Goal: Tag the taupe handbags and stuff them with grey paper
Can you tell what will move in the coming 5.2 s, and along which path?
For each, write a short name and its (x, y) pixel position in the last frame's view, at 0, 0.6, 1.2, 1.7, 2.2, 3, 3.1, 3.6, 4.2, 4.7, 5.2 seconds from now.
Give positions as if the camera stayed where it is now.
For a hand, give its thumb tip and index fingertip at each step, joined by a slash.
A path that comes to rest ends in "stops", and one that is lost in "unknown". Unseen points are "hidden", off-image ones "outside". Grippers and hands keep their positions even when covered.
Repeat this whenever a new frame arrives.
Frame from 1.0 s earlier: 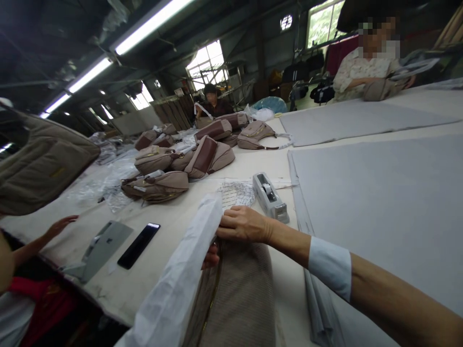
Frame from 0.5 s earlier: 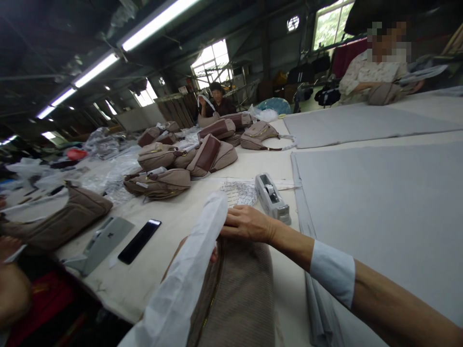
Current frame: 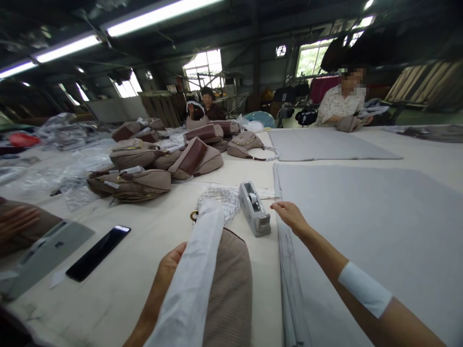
taupe handbag with paper-wrapped strap: (216, 294) (216, 292) (214, 293) (201, 311) (199, 306) (198, 322) (198, 325) (199, 333) (193, 336) (203, 328) (190, 325)
small white paper slip: hidden hidden hidden (202, 253) (205, 252) (198, 252) (198, 253) (198, 255) (192, 265) (199, 272) (192, 286)
piece of clear tape: hidden hidden (265, 236) (195, 249) (200, 250) (201, 257) (202, 256) (199, 256) (194, 263) (200, 266) (195, 271)
left hand: (205, 252)/(200, 252) (203, 255)/(198, 254) (196, 253)/(194, 262) (199, 259)/(203, 274) (200, 260)/(204, 275) (193, 261)/(197, 260) (192, 261)/(198, 261) (193, 263)/(197, 261) (192, 264)/(194, 278) (200, 273)/(199, 280) (191, 283)/(197, 293)
right hand: (273, 204)/(271, 210) (264, 207)/(266, 210) (264, 233)/(270, 239) (188, 254)/(218, 254) (198, 252)/(211, 253) (201, 264)/(213, 258) (205, 262)/(212, 258) (197, 266)/(214, 265) (184, 268)/(203, 276) (195, 272)/(206, 275) (191, 278)/(203, 280)

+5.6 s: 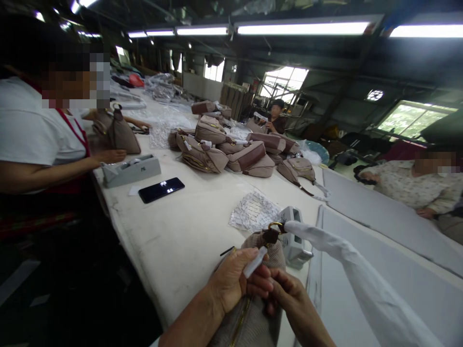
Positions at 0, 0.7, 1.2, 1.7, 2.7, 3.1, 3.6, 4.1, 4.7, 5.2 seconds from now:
taupe handbag with paper-wrapped strap: (250, 316) (256, 303) (240, 303) (271, 315) (247, 261) (249, 264) (248, 287) (249, 272) (241, 257) (242, 266)
small white paper slip: (255, 262) (260, 246) (287, 290) hidden hidden hidden hidden hidden hidden hidden
left hand: (257, 252)/(267, 261) (264, 242)/(263, 245) (252, 324)/(252, 272) (307, 308)/(294, 273) (253, 255)/(260, 257) (253, 253)/(259, 257) (267, 253)/(262, 256) (260, 259)/(261, 263) (255, 261)/(258, 263) (260, 251)/(258, 259)
right hand: (267, 278)/(262, 284) (280, 317)/(284, 294) unknown

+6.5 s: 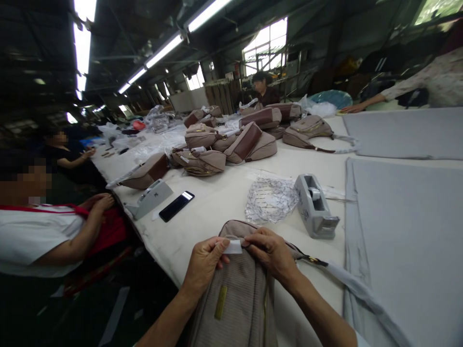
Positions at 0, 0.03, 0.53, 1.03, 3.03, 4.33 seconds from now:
taupe handbag with paper-wrapped strap: (239, 294) (239, 294) (241, 301) (246, 301) (226, 263) (215, 268)
small white paper slip: (233, 247) (233, 247) (240, 251) (245, 246) (251, 239) (248, 231)
left hand: (228, 239)/(231, 247) (229, 239)/(231, 247) (243, 244)/(242, 252) (245, 238)/(244, 248) unknown
right hand: (249, 246)/(243, 245) (249, 246)/(243, 245) (251, 248)/(243, 242) (258, 245)/(252, 234) (256, 246)/(251, 243) (258, 237)/(261, 243)

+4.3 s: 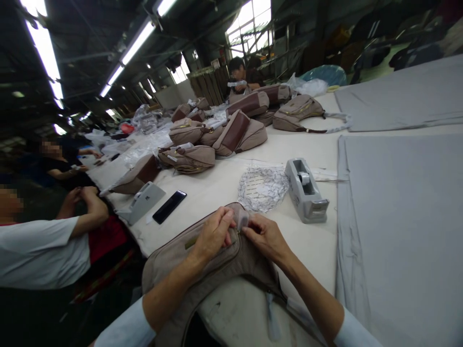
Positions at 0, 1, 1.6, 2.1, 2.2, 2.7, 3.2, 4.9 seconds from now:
taupe handbag with paper-wrapped strap: (199, 268) (194, 269) (195, 269) (196, 258) stops
small white paper slip: (232, 226) (216, 229) (227, 235) (229, 229) (226, 225) (227, 224) (225, 222) hidden
left hand: (233, 213)/(236, 218) (218, 219)/(224, 234) (227, 233)/(224, 236) (224, 226)/(225, 231) (224, 223)/(224, 228) (229, 222)/(226, 226) (229, 222)/(226, 226) unknown
right hand: (245, 230)/(248, 236) (238, 236)/(237, 241) (233, 231)/(226, 228) (229, 230)/(231, 228) (228, 225)/(230, 226) (229, 222)/(229, 222) (229, 225)/(230, 224) (237, 232)/(231, 229)

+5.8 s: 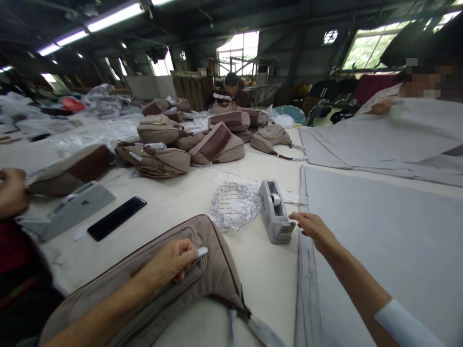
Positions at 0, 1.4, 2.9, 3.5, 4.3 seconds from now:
taupe handbag with paper-wrapped strap: (148, 287) (140, 294) (136, 297) (133, 330) (145, 334)
small white paper slip: (200, 253) (189, 260) (200, 266) (203, 269) (200, 274)
piece of clear tape: hidden (278, 253) (201, 267) (202, 273) (200, 277)
left hand: (202, 252)/(191, 260) (192, 258)/(189, 267) (192, 273)/(193, 284) (200, 264)/(199, 268) (202, 271)/(191, 284)
right hand: (292, 212)/(290, 217) (283, 244)/(289, 250) (203, 274)/(204, 264) (203, 275)/(199, 282) (197, 277)/(194, 287)

